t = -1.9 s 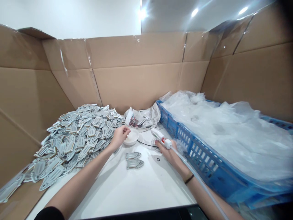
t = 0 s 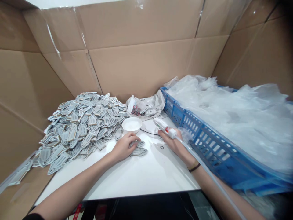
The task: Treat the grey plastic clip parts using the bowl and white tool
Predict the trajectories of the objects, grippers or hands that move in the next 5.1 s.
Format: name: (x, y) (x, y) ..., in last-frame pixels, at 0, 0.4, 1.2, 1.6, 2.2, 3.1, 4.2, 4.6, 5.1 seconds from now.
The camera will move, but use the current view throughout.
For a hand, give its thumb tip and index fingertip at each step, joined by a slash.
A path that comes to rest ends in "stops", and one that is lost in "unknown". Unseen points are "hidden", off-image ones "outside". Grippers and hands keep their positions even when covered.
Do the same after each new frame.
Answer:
grey plastic clip: (139, 152) (139, 152) (139, 152) (139, 152) (139, 152) (139, 152) (139, 153) (127, 139) (129, 136)
left hand: (136, 143)/(141, 141) (138, 143)/(139, 143) (136, 142)/(135, 142) (131, 127)/(134, 128) (131, 125)/(132, 126) (138, 146)/(137, 148) (139, 155)/(140, 152) (133, 135)/(131, 137) (136, 137)/(135, 138)

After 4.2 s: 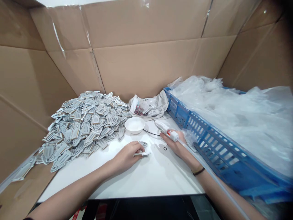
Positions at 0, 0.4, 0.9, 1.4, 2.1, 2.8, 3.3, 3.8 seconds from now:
white glue gun: (167, 131) (167, 131) (168, 131) (157, 145) (158, 145) (158, 144) (162, 139) (161, 145)
grey plastic clip: (142, 154) (132, 139) (134, 136) (137, 140) (137, 140) (137, 139) (138, 139) (133, 137)
left hand: (141, 155)/(143, 153) (137, 135)/(134, 137) (139, 138)/(138, 138) (142, 140)/(141, 143) (142, 141)/(142, 145) (142, 141)/(142, 144) (141, 141)/(140, 142) (136, 136)/(134, 136)
right hand: (161, 133)/(169, 140) (161, 133)/(169, 141) (160, 134)/(167, 140) (153, 148)/(159, 153) (154, 148)/(161, 153) (154, 147)/(160, 152) (156, 141)/(164, 148) (153, 147)/(160, 153)

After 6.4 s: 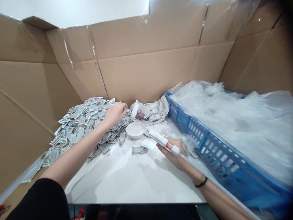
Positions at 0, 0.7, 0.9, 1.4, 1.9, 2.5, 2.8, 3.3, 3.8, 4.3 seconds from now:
white glue gun: (164, 142) (165, 141) (163, 144) (157, 151) (157, 152) (160, 150) (160, 149) (165, 144) (162, 147) (162, 148)
grey plastic clip: (140, 150) (137, 146) (132, 142) (132, 144) (133, 145) (133, 143) (131, 145) (136, 148) (132, 144) (129, 147)
left hand: (126, 110)/(127, 110) (140, 147)/(138, 149) (139, 143)/(138, 145) (140, 146)/(140, 146) (141, 148)/(141, 147) (140, 147)/(141, 146) (139, 146)/(139, 146) (139, 149)/(139, 143) (137, 144)/(132, 138) (135, 141)/(135, 141)
right hand: (159, 143)/(166, 151) (159, 142)/(167, 150) (156, 146)/(164, 152) (153, 154)/(158, 159) (154, 155)/(159, 159) (154, 151)/(161, 157) (155, 152)/(162, 157) (157, 147)/(162, 153) (155, 149)/(161, 156) (155, 149)/(162, 156)

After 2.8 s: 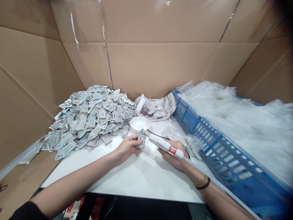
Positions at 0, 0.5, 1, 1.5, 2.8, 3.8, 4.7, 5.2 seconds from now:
white glue gun: (166, 146) (171, 141) (168, 145) (168, 145) (163, 148) (165, 148) (169, 142) (182, 135)
grey plastic clip: (141, 139) (143, 142) (140, 138) (137, 140) (142, 144) (144, 143) (119, 101) hidden
left hand: (146, 141)/(145, 140) (144, 144)/(143, 138) (142, 138)/(137, 132) (142, 135)/(140, 135) (147, 141)/(145, 140) (146, 141)/(144, 142) (122, 105)/(120, 105) (148, 120)/(148, 123)
right hand: (160, 148)/(168, 154) (162, 144)/(167, 150) (160, 145)/(166, 153) (161, 146)/(167, 153) (158, 151)/(166, 158) (160, 150)/(166, 156) (164, 145)/(171, 152) (173, 133)/(177, 143)

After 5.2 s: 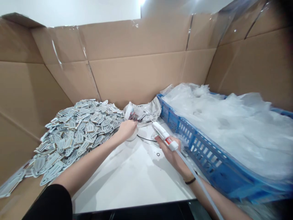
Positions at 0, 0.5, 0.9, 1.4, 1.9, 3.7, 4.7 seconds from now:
white glue gun: (165, 136) (169, 135) (170, 133) (166, 135) (165, 135) (161, 138) (176, 130)
small clear plastic bag: (157, 134) (156, 132) (152, 134) (138, 159) (139, 146) (185, 113) hidden
grey plastic clip: hidden hidden hidden (132, 162) (131, 149) (133, 156) (133, 156)
grey plastic clip: hidden hidden hidden (133, 156) (131, 143) (139, 146) (139, 146)
left hand: (136, 126)/(136, 130) (164, 136)/(160, 133) (152, 133)/(148, 132) (134, 150)/(133, 148) (134, 137)/(134, 141) (181, 101)/(178, 101) (164, 137)/(158, 139)
right hand: (157, 136)/(162, 145) (160, 134)/(164, 143) (161, 133)/(165, 143) (158, 135)/(162, 144) (157, 136)/(164, 145) (156, 137)/(161, 145) (169, 129)/(168, 134)

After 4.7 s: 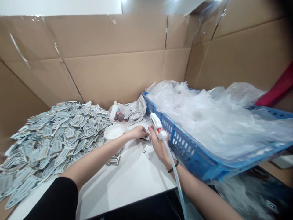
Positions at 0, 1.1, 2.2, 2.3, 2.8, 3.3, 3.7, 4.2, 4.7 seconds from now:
white glue gun: (157, 126) (154, 127) (150, 129) (148, 130) (141, 137) (144, 134) (147, 131) (151, 129) (149, 131)
small clear plastic bag: (146, 137) (121, 145) (122, 147) (121, 147) (160, 120) (165, 102) hidden hidden hidden
grey plastic clip: hidden (123, 150) (124, 147) (123, 148) (142, 174) (142, 174) (142, 174) (143, 149) (142, 147)
grey plastic clip: hidden (118, 152) (119, 151) (117, 152) (123, 155) (123, 155) (123, 155) (137, 142) (133, 142)
left hand: (149, 135)/(144, 137) (121, 129)/(120, 131) (118, 140)/(117, 143) (116, 136)/(115, 140) (151, 106)/(155, 109) (157, 100)/(158, 99) (137, 184)/(138, 161) (143, 153)/(140, 149) (116, 152)/(118, 151)
right hand: (150, 127)/(150, 131) (146, 129)/(149, 135) (144, 130)/(147, 137) (143, 132)/(146, 138) (138, 139)/(143, 145) (140, 136)/(144, 141) (141, 132)/(144, 139) (144, 130)/(146, 135) (142, 132)/(146, 138)

